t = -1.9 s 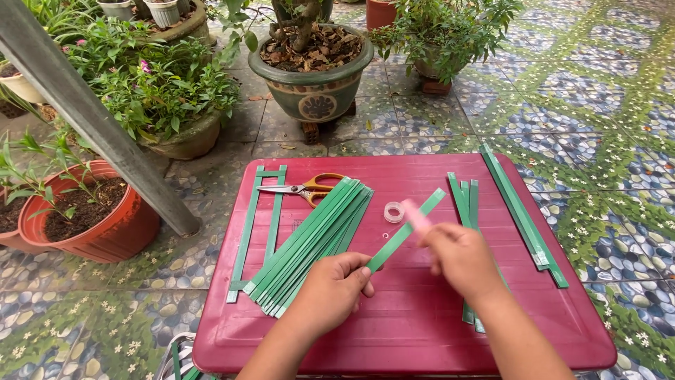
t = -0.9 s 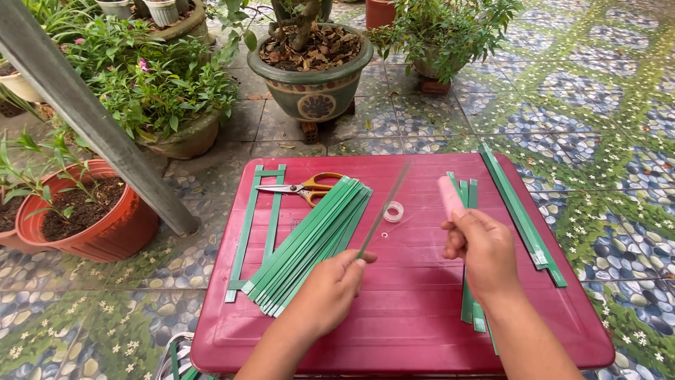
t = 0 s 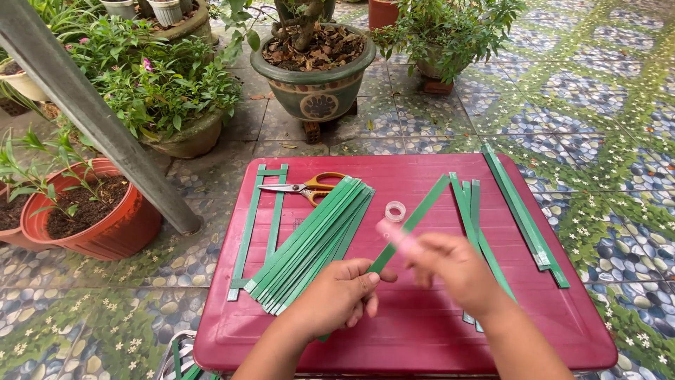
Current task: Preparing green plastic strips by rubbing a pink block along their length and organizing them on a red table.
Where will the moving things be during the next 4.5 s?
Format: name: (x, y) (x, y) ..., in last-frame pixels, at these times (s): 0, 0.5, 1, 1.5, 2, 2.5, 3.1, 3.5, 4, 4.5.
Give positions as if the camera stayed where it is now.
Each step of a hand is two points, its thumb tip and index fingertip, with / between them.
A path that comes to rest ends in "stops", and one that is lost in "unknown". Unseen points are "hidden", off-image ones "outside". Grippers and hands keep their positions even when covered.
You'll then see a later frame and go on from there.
pink block: (400, 240) (437, 213) (468, 196) (453, 201) (385, 236) (481, 224) (454, 219) (443, 222) (442, 223) (437, 225)
green plastic strip: (386, 254) (381, 255) (381, 254) (383, 262) (381, 258) (492, 254) stops
left hand: (376, 275)/(393, 282) (373, 271)/(389, 285) (372, 273)/(386, 288) (377, 279)/(389, 296) (379, 279)/(391, 287) (333, 268)/(319, 254) (330, 275)/(321, 264) (328, 273)/(323, 264) (323, 274)/(320, 268) (322, 272)/(320, 261)
right hand: (409, 251)/(408, 269) (444, 225)/(442, 252) (472, 210)/(459, 222) (460, 219)/(449, 227) (395, 251)/(383, 262) (476, 219)/(515, 252) (464, 226)/(476, 252) (453, 229)/(466, 254) (449, 231)/(461, 256) (446, 232)/(460, 257)

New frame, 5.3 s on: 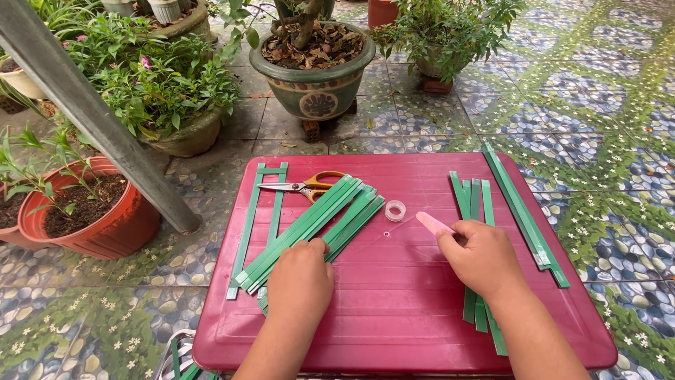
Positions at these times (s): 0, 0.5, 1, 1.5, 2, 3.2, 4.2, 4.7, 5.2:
pink block: (435, 225) (434, 225) (432, 222) (391, 240) (376, 254) (378, 251) (368, 262) (409, 236) (436, 217)
dark green plastic strip: hidden (330, 255) (333, 242) (376, 261) (378, 255) (376, 255) (367, 258) (365, 265) (361, 271)
left hand: (316, 268)/(322, 256) (313, 264)/(325, 253) (335, 250)/(328, 247) (366, 265)/(381, 278) (369, 268)/(381, 272) (366, 264)/(377, 277) (367, 266)/(370, 288) (359, 274)/(375, 283) (359, 278)/(370, 291)
right hand: (444, 232)/(456, 257) (444, 232)/(450, 256) (441, 230)/(449, 254) (401, 246)/(402, 264) (388, 264)/(384, 278) (390, 260)/(384, 275) (375, 267)/(371, 286) (420, 249)/(415, 266) (445, 231)/(434, 248)

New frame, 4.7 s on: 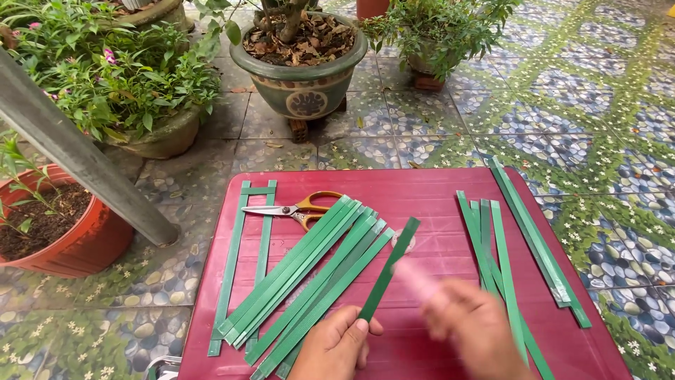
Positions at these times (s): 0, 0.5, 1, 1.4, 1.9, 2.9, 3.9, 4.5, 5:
pink block: (418, 280) (445, 255) (455, 248) (414, 263) (375, 298) (480, 242) (447, 249) (430, 263) (455, 245)
dark green plastic strip: (368, 311) (364, 317) (368, 321) (374, 331) (376, 317) hidden (507, 293) stops
green plastic strip: hidden hidden hidden hidden hidden (318, 300) (369, 314) (369, 315) (365, 320)
left hand: (362, 323)/(379, 332) (362, 327)/(375, 340) (366, 328)/(378, 344) (373, 339)/(383, 353) (372, 331)/(386, 342) (315, 315)/(311, 299) (360, 323)/(368, 325) (363, 328)/(370, 323) (373, 335)/(373, 323)
right hand: (431, 297)/(425, 314) (457, 272)/(444, 291) (464, 261)/(451, 279) (420, 274)/(431, 306) (384, 311)/(372, 321) (493, 253)/(489, 257) (460, 264)/(446, 278) (445, 275)/(435, 294) (467, 257)/(450, 273)

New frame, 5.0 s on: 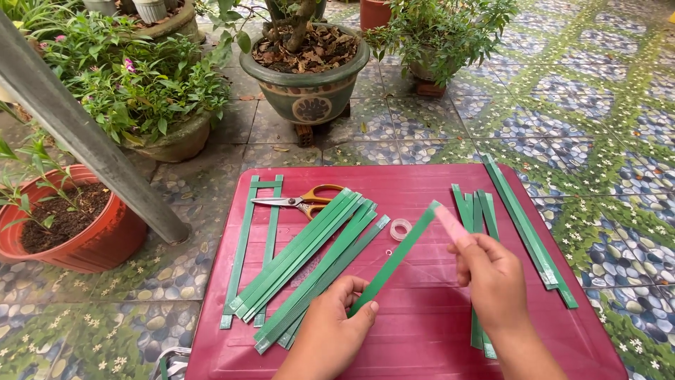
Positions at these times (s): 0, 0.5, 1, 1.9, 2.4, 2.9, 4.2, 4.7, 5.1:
pink block: (452, 226) (439, 227) (394, 271) (412, 249) (398, 259) (385, 275) (383, 296) (387, 273) (376, 286)
left hand: (375, 307)/(375, 297) (371, 307)/(373, 277) (372, 298)/(378, 283) (376, 304)/(392, 316) (373, 301)/(388, 318) (371, 300)/(386, 312) (375, 284)/(371, 302) (368, 293)/(369, 287) (376, 299)/(386, 303)
right hand: (464, 237)/(448, 253) (450, 241)/(437, 254) (409, 280)/(403, 297) (421, 257)/(414, 270) (408, 266)/(405, 283) (394, 279)/(400, 304) (395, 300)/(389, 318) (397, 280)/(395, 297) (386, 296)/(399, 315)

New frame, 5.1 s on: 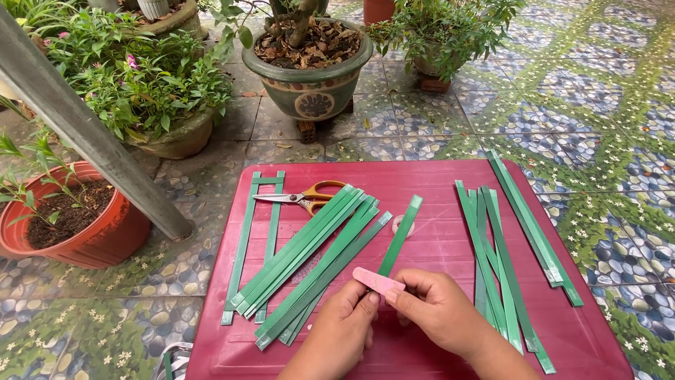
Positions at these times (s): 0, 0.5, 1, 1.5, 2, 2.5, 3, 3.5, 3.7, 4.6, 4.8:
pink block: (378, 282) (446, 225) (434, 231) (411, 247) (401, 256) (393, 271) (426, 236) (412, 244) (439, 232) (422, 240) (417, 245)
left hand: (377, 295)/(388, 299) (377, 296)/(396, 288) (383, 303)/(396, 312) (380, 303)/(393, 315) (375, 298)/(392, 308) (357, 277)/(386, 286) (373, 297)/(390, 293) (371, 296)/(388, 297) (369, 295)/(387, 297) (370, 293)/(386, 293) (368, 289)/(383, 283)
right hand: (387, 292)/(401, 311) (454, 239)/(441, 257) (441, 241)/(434, 262) (421, 255)/(420, 277) (408, 264)/(409, 289) (401, 284)/(415, 302) (435, 248)/(429, 268) (423, 258)/(420, 277) (448, 245)/(440, 266) (429, 250)/(427, 269) (428, 259)/(418, 277)

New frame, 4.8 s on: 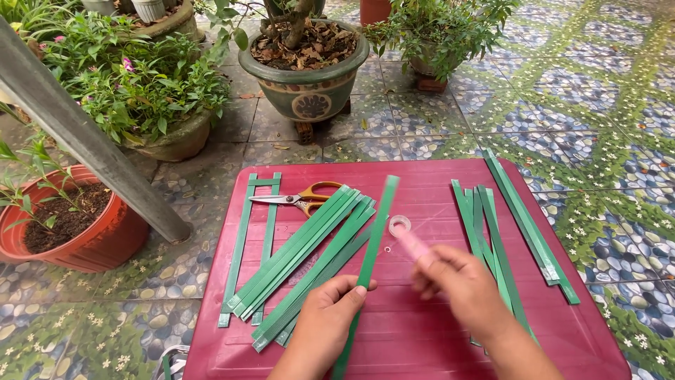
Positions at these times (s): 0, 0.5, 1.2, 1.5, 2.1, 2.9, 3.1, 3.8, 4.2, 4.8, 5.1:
pink block: (412, 245) (369, 294) (479, 243) (460, 237) (380, 277) (377, 281) (436, 227) (429, 235) (422, 236) (390, 275) (376, 284)
green plastic strip: (364, 279) (366, 270) (470, 247) stops
dark green plastic strip: hidden hidden hidden (322, 271) (377, 286) (375, 289) (373, 294) (373, 294) (375, 295) (365, 283) (376, 289)
left hand: (363, 289)/(378, 283) (370, 291)/(376, 298) (321, 290)/(313, 271) (317, 291)/(317, 278) (370, 293)/(372, 296) (369, 298)/(377, 295) (369, 300)/(370, 301) (369, 300)/(370, 300) (371, 301)/(374, 301) (358, 290)/(362, 319) (370, 298)/(384, 299)
right hand: (423, 259)/(414, 277) (376, 306)/(382, 326) (472, 236)/(492, 280) (469, 246)/(480, 275) (391, 289)/(401, 308) (387, 291)/(392, 313) (444, 239)/(435, 255) (438, 249)/(429, 268) (428, 248)/(424, 266) (400, 285)/(402, 308) (387, 294)/(393, 314)

